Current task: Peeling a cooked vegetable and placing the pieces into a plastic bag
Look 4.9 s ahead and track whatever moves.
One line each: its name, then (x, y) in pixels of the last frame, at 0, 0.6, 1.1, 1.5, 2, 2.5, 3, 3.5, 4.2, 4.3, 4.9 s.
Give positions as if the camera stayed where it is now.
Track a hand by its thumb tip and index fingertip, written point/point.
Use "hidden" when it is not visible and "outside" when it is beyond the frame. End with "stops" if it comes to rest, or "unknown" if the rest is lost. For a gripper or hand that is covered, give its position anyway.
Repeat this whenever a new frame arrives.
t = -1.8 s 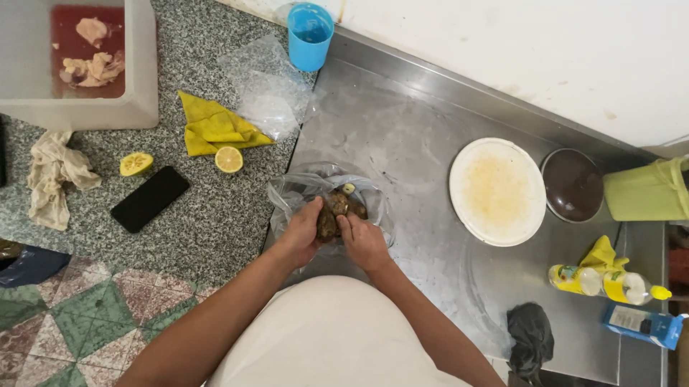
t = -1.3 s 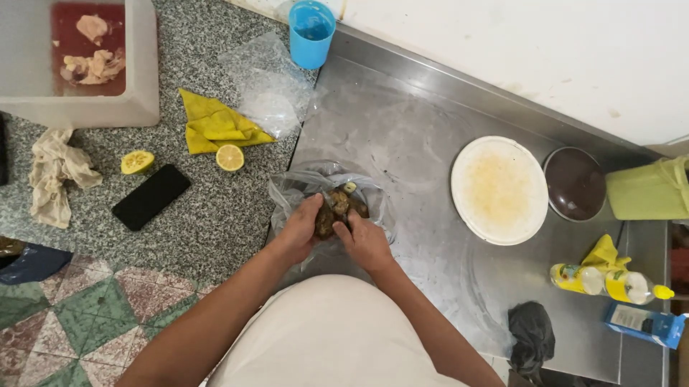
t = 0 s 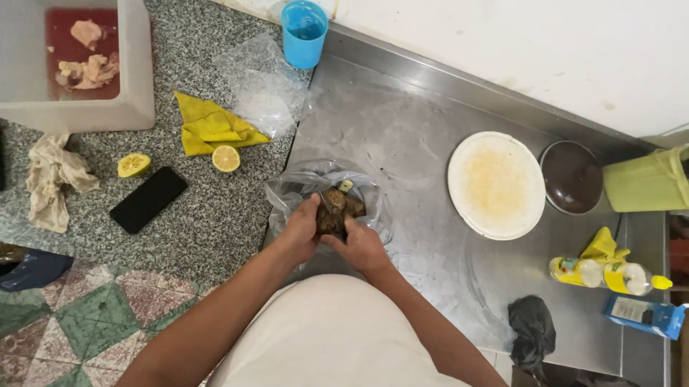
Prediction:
brown-skinned potato with yellow flesh: (327, 219) (326, 211) (313, 211) (319, 214) (314, 215) (310, 215) (308, 220) (320, 216) (322, 216) (323, 217) (328, 216)
small kitchen knife: (333, 213) (337, 220) (341, 209) (343, 196) (347, 197) (349, 209) (347, 204) (356, 201) stops
left hand: (318, 190)/(326, 199) (313, 190)/(319, 197) (300, 188)/(311, 196) (314, 196)/(298, 193) (305, 194)/(305, 193) (304, 198)/(318, 199) (297, 204)/(312, 209) (306, 194)/(329, 207) (310, 195)/(335, 208) stops
right hand: (323, 237)/(345, 218) (327, 231)/(344, 217) (337, 224)/(345, 230) (331, 210)/(345, 212) (330, 215)/(346, 211) (350, 204)/(342, 226) (335, 220)/(346, 223) (333, 220)/(347, 212) (342, 215)/(345, 216) (343, 215)/(344, 224) (349, 214)/(348, 232)

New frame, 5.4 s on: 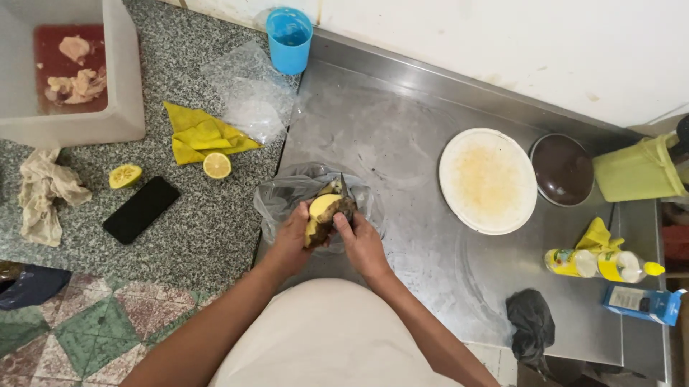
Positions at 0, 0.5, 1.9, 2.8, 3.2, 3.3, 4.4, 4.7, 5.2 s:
brown-skinned potato with yellow flesh: (323, 218) (318, 217) (315, 218) (299, 212) (301, 208) (306, 210) (316, 208) stops
small kitchen knife: (347, 202) (339, 202) (336, 208) (336, 210) (341, 197) (340, 195) (342, 191) (342, 189) (330, 198)
left hand: (300, 205)/(322, 212) (299, 203)/(321, 202) (300, 200)/(313, 209) (280, 195)/(301, 202) (282, 194)/(303, 202) (287, 195)/(306, 203) (300, 192)/(309, 188) stops
right hand: (334, 211)/(341, 226) (331, 211)/(344, 226) (320, 214)/(345, 221) (342, 204)/(334, 234) (323, 219)/(335, 223) (322, 218)/(337, 216) (330, 205)/(341, 210) (335, 202)/(345, 216) (331, 208)/(344, 214)

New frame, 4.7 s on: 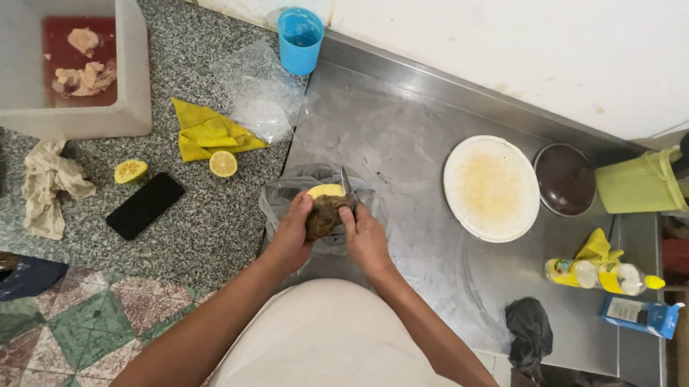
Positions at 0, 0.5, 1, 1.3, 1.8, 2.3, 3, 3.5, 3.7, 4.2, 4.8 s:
small kitchen knife: (349, 193) (335, 202) (334, 203) (331, 207) (337, 206) (334, 211) (347, 199) (344, 199) (343, 199) (343, 198) (349, 198)
left hand: (306, 195)/(315, 190) (308, 197)/(313, 195) (306, 197)/(310, 195) (306, 198)/(311, 196) (309, 192)/(313, 190) (305, 193)/(313, 191) (303, 197)/(312, 197) (309, 198)/(319, 202) (310, 198)/(319, 199) (313, 196)/(321, 198) (314, 197)/(326, 202)
right hand: (342, 207)/(350, 220) (337, 213)/(349, 218) (328, 228)/(351, 211) (325, 227)/(345, 227) (319, 235)/(349, 220) (319, 231)/(340, 235) (325, 222)/(349, 219) (329, 221)/(358, 203) (330, 222)/(355, 208) stops

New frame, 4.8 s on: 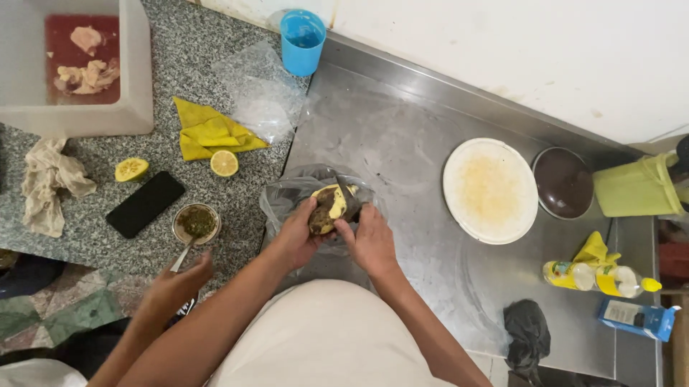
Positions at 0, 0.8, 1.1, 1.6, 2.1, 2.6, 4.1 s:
brown-skinned potato with yellow flesh: (331, 209) (328, 208) (328, 208) (321, 201) (316, 201) (312, 205) (312, 217)
small kitchen knife: (349, 199) (345, 203) (334, 205) (332, 204) (331, 207) (330, 210) (334, 196)
left hand: (314, 198)/(326, 203) (312, 198)/(324, 203) (317, 199)/(322, 199) (305, 195)/(307, 192) (310, 196)/(299, 186) (311, 202)/(303, 195) (291, 200)/(309, 195)
right hand: (335, 222)/(360, 211) (336, 218)/(350, 220) (332, 221)/(342, 227) (321, 228)/(340, 224) (322, 234)/(344, 221) (322, 232)/(345, 218) (335, 209)/(339, 212)

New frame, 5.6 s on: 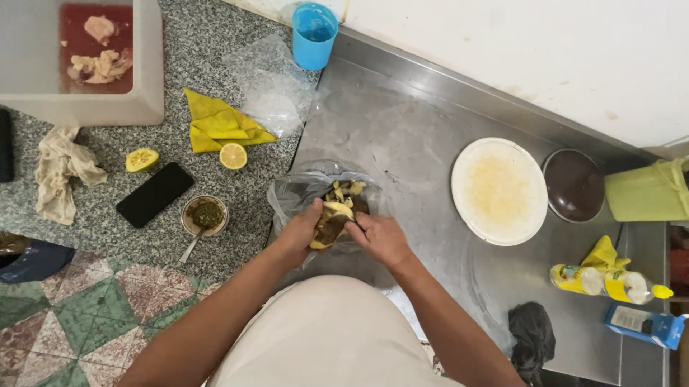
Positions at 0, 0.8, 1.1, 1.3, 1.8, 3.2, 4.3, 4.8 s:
brown-skinned potato with yellow flesh: (329, 224) (329, 220) (329, 221) (329, 218) (329, 218) (331, 203) (308, 186) (320, 208)
small kitchen knife: (343, 215) (340, 214) (340, 221) (339, 219) (339, 221) (348, 204) (360, 203) (331, 204)
left hand: (319, 196)/(332, 216) (316, 191)/(331, 204) (315, 193)/(330, 210) (315, 190)/(332, 205) (312, 191)/(330, 206) (326, 196)/(322, 177) (315, 197)/(299, 170) (307, 185)/(328, 193)
right hand: (347, 226)/(354, 219) (343, 223)/(346, 231) (341, 231)/(349, 239) (341, 227)/(347, 239) (337, 227)/(346, 243) (328, 219)/(344, 216) (336, 222)/(343, 213) (339, 215)/(343, 213)

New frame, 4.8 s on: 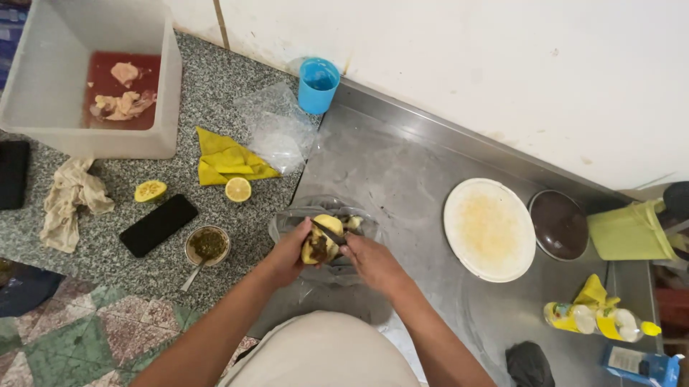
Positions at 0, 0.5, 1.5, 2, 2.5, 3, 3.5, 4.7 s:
brown-skinned potato with yellow flesh: (322, 240) (325, 240) (330, 245) (332, 241) (333, 241) (333, 241) (335, 244) (339, 235)
left hand: (311, 216)/(330, 225) (314, 218)/(328, 223) (319, 230)/(333, 232) (320, 224)/(333, 221) stops
right hand: (341, 246)/(343, 244) (340, 249)/(348, 248) (340, 253)/(352, 266) (344, 248)/(354, 257) (342, 256)/(353, 266) (343, 255)/(352, 267) (340, 261)/(353, 276) (325, 256)/(348, 267)

